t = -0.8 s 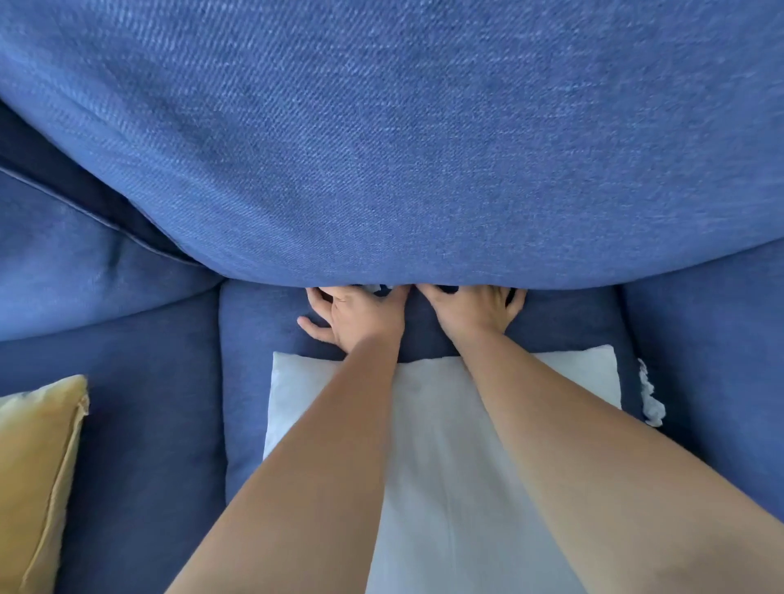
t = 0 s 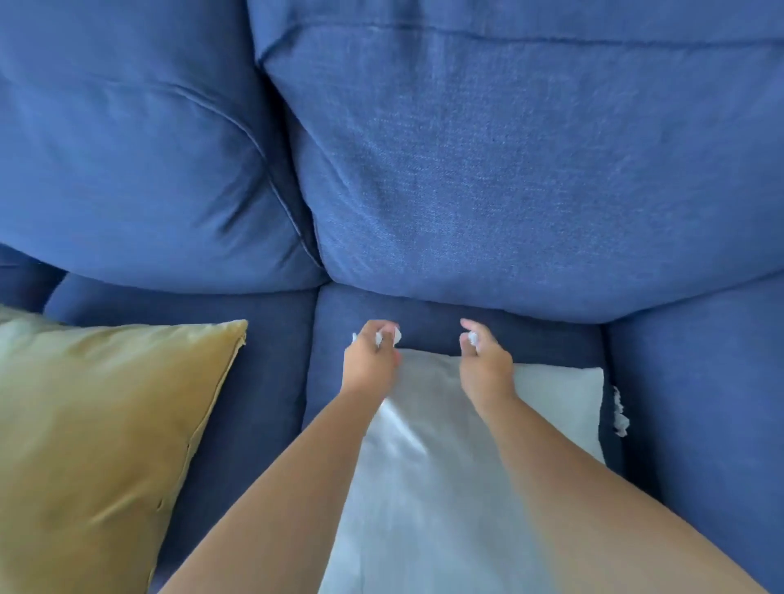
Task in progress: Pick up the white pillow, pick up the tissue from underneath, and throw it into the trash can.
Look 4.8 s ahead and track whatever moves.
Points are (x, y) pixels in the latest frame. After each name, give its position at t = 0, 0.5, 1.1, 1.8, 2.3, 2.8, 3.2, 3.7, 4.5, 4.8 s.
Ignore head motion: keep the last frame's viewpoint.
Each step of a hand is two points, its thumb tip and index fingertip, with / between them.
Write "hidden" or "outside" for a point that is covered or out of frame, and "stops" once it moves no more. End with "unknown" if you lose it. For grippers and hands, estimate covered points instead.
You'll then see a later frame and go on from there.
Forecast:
crumpled white tissue: (386, 337) (118, 560) outside outside outside outside hidden hidden hidden hidden
crumpled white tissue: (472, 339) (314, 461) outside outside outside hidden hidden hidden hidden hidden
left hand: (386, 330)/(399, 331) (111, 563)/(112, 535) outside outside outside outside outside outside outside outside
right hand: (468, 335)/(460, 323) (305, 465)/(314, 488) outside outside outside outside outside outside outside outside

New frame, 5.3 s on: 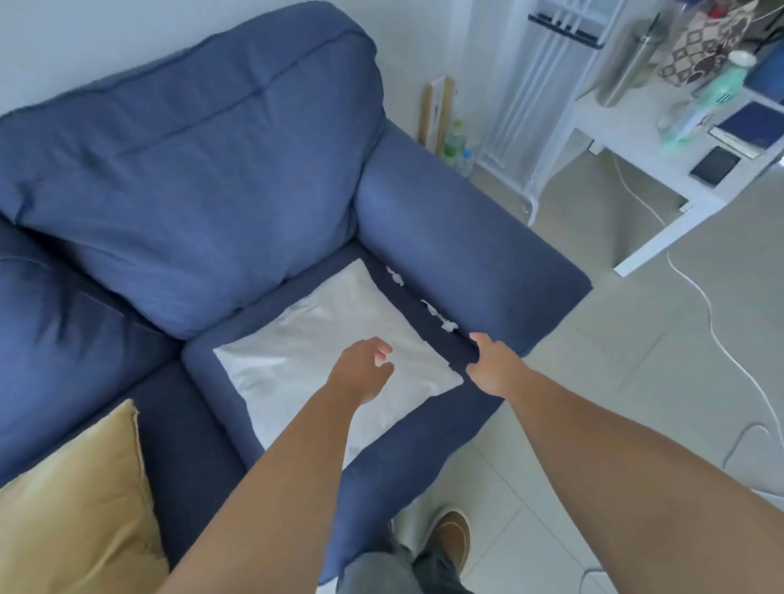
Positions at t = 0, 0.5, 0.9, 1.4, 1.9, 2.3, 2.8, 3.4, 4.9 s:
crumpled white tissue: (396, 277) (396, 277) (396, 277) (393, 274) (391, 271) (337, 289) (143, 501) outside outside
crumpled white tissue: (441, 318) (441, 318) (422, 316) (430, 320) (439, 325) (414, 294) (213, 377) outside outside
left hand: (387, 361)/(390, 350) (386, 297)/(386, 287) (388, 290)/(383, 277) (397, 276)/(389, 270) (396, 273)/(393, 264) (339, 287)/(347, 275) (137, 512)/(159, 475) outside unknown
right hand: (472, 366)/(474, 333) (436, 316)/(442, 300) (418, 306)/(427, 302) (421, 310)/(430, 305) (441, 327)/(427, 314) (426, 295)/(404, 278) (225, 383)/(194, 358) outside outside

